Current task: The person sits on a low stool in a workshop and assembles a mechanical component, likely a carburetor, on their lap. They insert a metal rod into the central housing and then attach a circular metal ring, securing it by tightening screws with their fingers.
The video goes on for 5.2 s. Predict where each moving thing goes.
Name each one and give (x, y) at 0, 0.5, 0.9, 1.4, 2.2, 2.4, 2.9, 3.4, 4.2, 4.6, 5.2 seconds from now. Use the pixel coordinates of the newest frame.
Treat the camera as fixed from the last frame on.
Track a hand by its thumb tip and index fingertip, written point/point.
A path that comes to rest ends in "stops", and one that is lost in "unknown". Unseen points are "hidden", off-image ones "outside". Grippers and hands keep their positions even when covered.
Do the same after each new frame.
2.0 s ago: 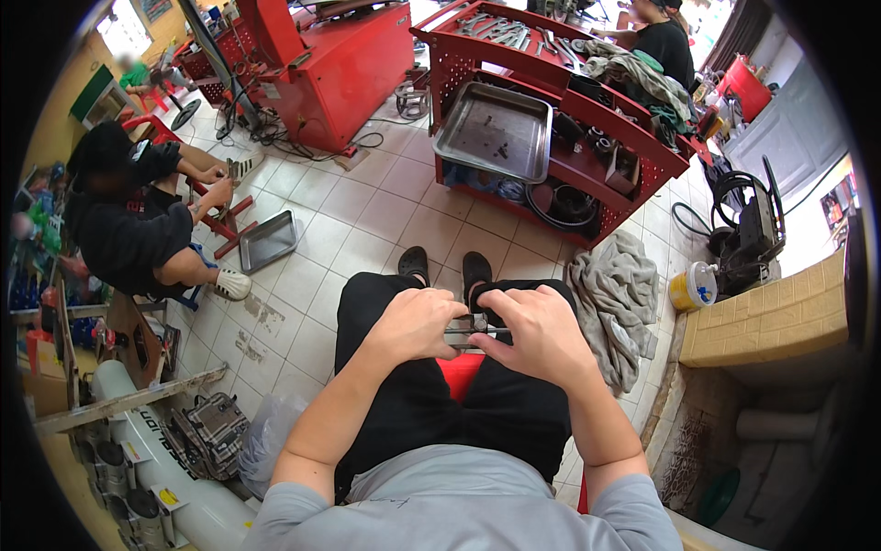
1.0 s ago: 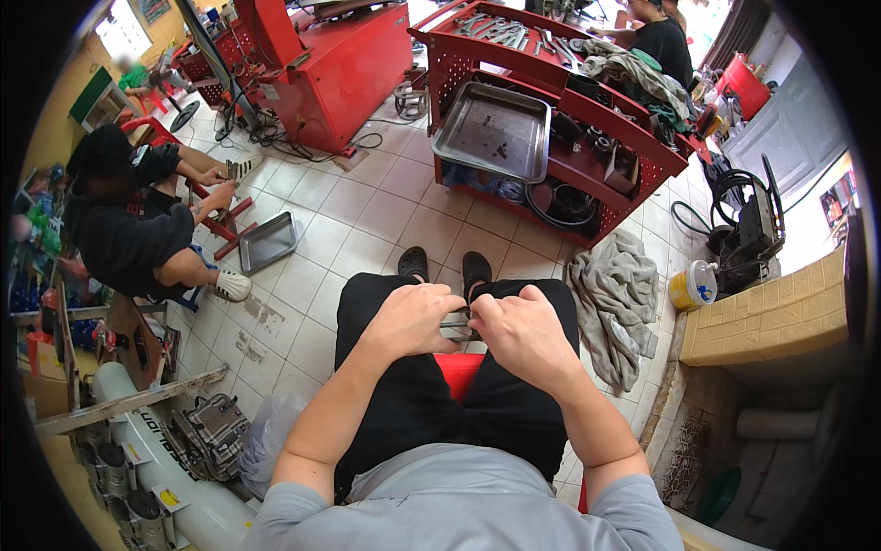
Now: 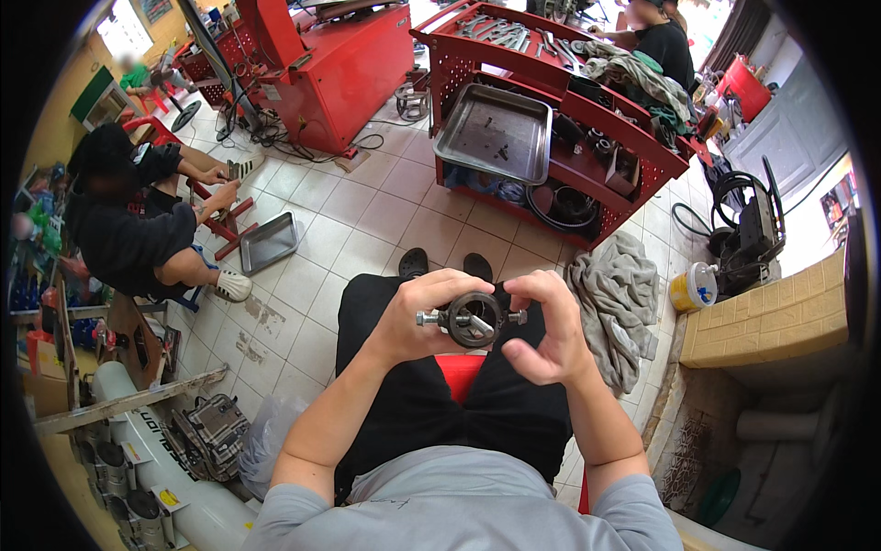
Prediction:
metal cylindrical assembly with rod and side bolts: (472, 320) (469, 304) (471, 305) (480, 306) (496, 315) (501, 314) (505, 302) (509, 284) (494, 317) (487, 334) (484, 340)
left hand: (484, 343)/(487, 289) (486, 342)/(486, 304) (490, 343)/(485, 301) (495, 347)/(485, 278) (463, 305)/(448, 312) (464, 306)/(451, 309) (448, 288)/(500, 299) (474, 328)/(483, 328) (476, 344)/(480, 338) (477, 343)/(477, 331) (476, 360)/(450, 263)
right hand: (507, 339)/(513, 289) (511, 308)/(514, 294) (512, 304)/(520, 301) (487, 337)/(498, 284) (491, 339)/(498, 281) (490, 343)/(497, 287) (506, 302)/(510, 269) (526, 255)/(516, 260) (498, 344)/(493, 292) (490, 358)/(482, 306) (491, 364)/(478, 307)

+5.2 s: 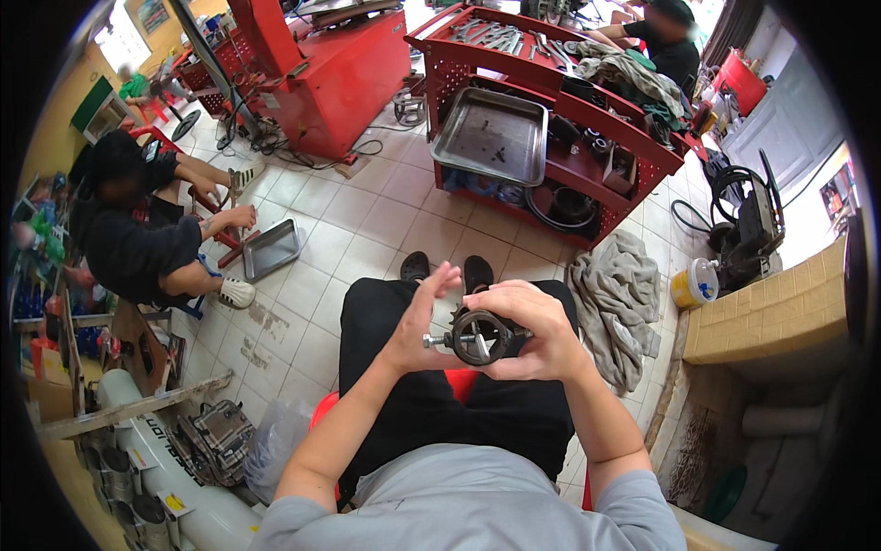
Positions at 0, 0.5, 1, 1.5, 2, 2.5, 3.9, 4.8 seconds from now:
metal cylindrical assembly with rod and side bolts: (479, 337) (463, 283) (462, 307) (457, 292) (460, 255) (453, 260) stops
left hand: (473, 358)/(445, 263) (493, 299)/(488, 258) (485, 311)/(487, 279) (480, 307)/(481, 275) (483, 265)/(477, 257) (474, 266)/(467, 250) stops
right hand: (487, 361)/(472, 305) (486, 306)/(491, 237) (505, 302)/(510, 265) (491, 303)/(498, 284) (505, 195)/(506, 201) (509, 151)/(509, 144) (508, 159)/(512, 157) (504, 165)/(511, 163)

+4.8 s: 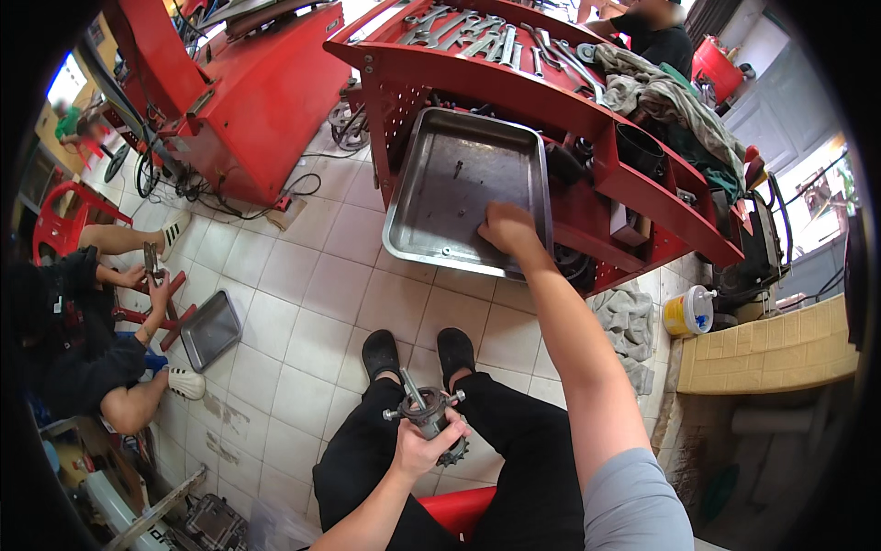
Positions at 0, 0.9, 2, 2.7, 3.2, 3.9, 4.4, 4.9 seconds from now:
metal cylindrical assembly with rod and side bolts: (432, 419) (457, 479) (438, 521) (444, 540) outside outside (428, 531) (432, 531)
left hand: (457, 425)/(449, 401) (464, 466)/(477, 451) (460, 519)/(461, 495) (463, 541)/(461, 513) outside/(461, 536) outside/(449, 546) (447, 529)/(442, 503) (444, 530)/(448, 509)
right hand: (485, 224)/(493, 218) (505, 543)/(519, 532) (480, 535)/(473, 518) outside outside outside (528, 536)/(510, 536) (529, 516)/(525, 508)

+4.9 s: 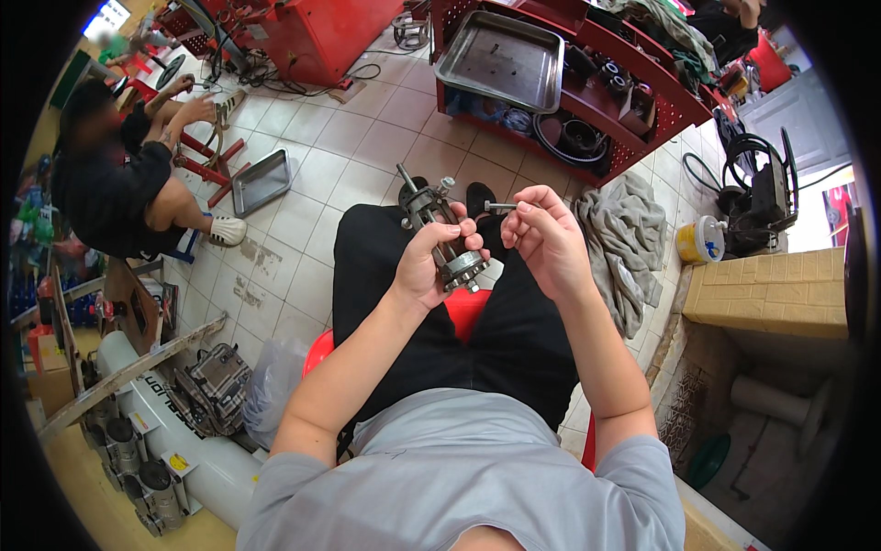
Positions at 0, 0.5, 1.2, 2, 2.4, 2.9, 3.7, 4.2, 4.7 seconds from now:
small steel bolt: (501, 207) (481, 227) (484, 228) (486, 227) (483, 227) (486, 229) (491, 220) (482, 226) (489, 227)
left hand: (452, 225)/(457, 210) (455, 214)/(456, 206) (470, 229)/(464, 209) (461, 223)/(460, 210) (461, 225)/(456, 212) (454, 229)/(457, 208) (464, 226)/(460, 210) (470, 231)/(463, 214) (470, 233)/(463, 216)
right hand: (524, 205)/(521, 198) (492, 239)/(496, 232) (501, 237)/(499, 228) (507, 228)/(504, 224) (500, 225)/(501, 222) (503, 224)/(502, 218) (508, 221)/(507, 215) (489, 230)/(502, 224) (488, 246)/(494, 221)

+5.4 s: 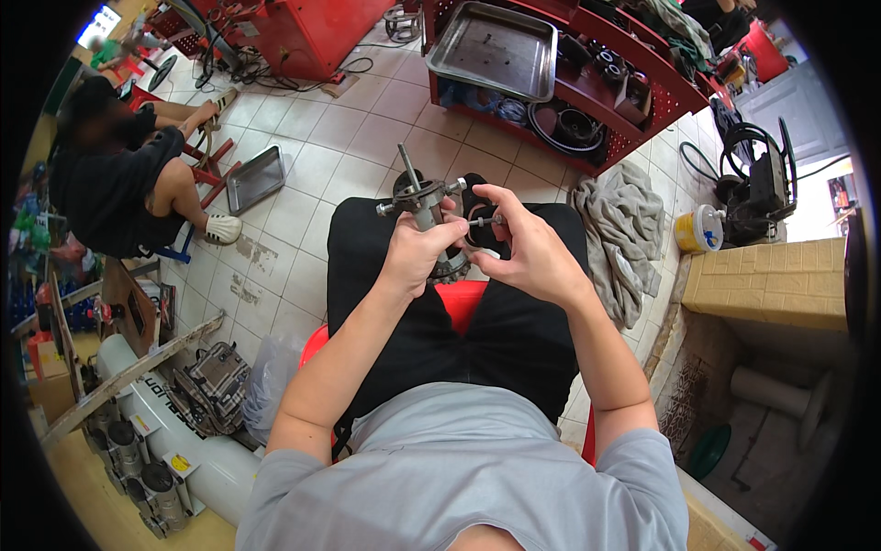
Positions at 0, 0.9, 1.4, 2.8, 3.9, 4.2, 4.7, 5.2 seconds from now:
metal cylindrical assembly with rod and side bolts: (429, 220) (430, 220) (430, 220) (451, 232) (479, 246) (462, 226) (481, 214) (495, 205)
small steel bolt: (482, 222) (478, 224) (481, 223) (497, 191) (491, 212) hidden hidden hidden
left hand: (462, 223)/(453, 208) (461, 224)/(452, 207) (462, 224)/(452, 207) (439, 200)/(469, 205) (444, 210)/(487, 217) (431, 197)/(471, 200) (426, 187)/(454, 194) (451, 216)/(451, 199)
right hand: (479, 241)/(483, 195) (485, 246)/(481, 190) (486, 247)/(479, 195) (507, 192)/(494, 209) (500, 220)/(503, 213) (491, 228)/(487, 224) (484, 216)/(489, 223) (499, 201)/(501, 212)

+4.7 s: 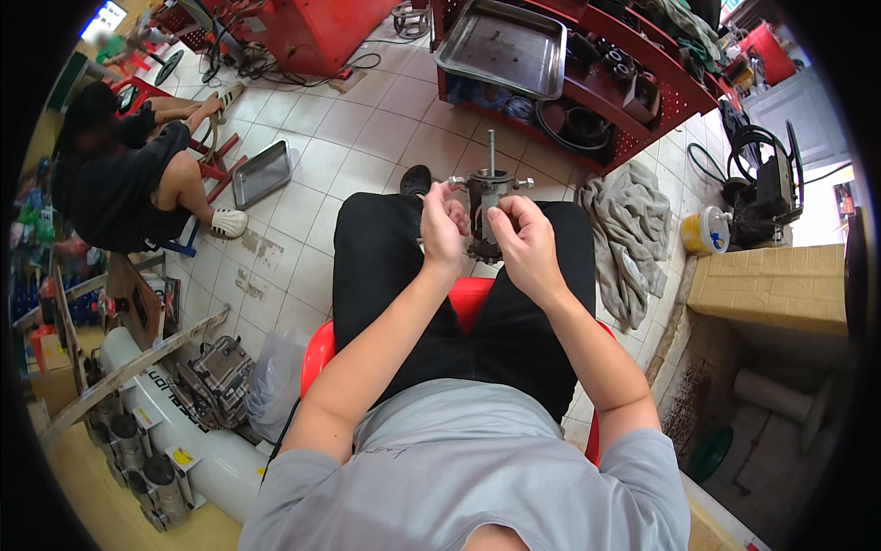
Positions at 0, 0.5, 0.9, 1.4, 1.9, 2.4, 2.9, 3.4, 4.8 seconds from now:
left hand: (433, 183)/(462, 190) (458, 212)/(459, 195) (481, 206)/(471, 198) (486, 201)/(486, 189) (478, 198)/(481, 195) (482, 199)/(487, 197) (477, 193)/(479, 196) (479, 209)/(483, 209) (485, 213)/(486, 215)
right hand: (492, 213)/(496, 219) (507, 197)/(509, 209) (503, 204)/(507, 211) (500, 208)/(504, 213) (495, 211)/(499, 216) (493, 211)/(498, 216) (507, 215)/(503, 212) (494, 225)/(499, 213) (505, 224)/(510, 219)

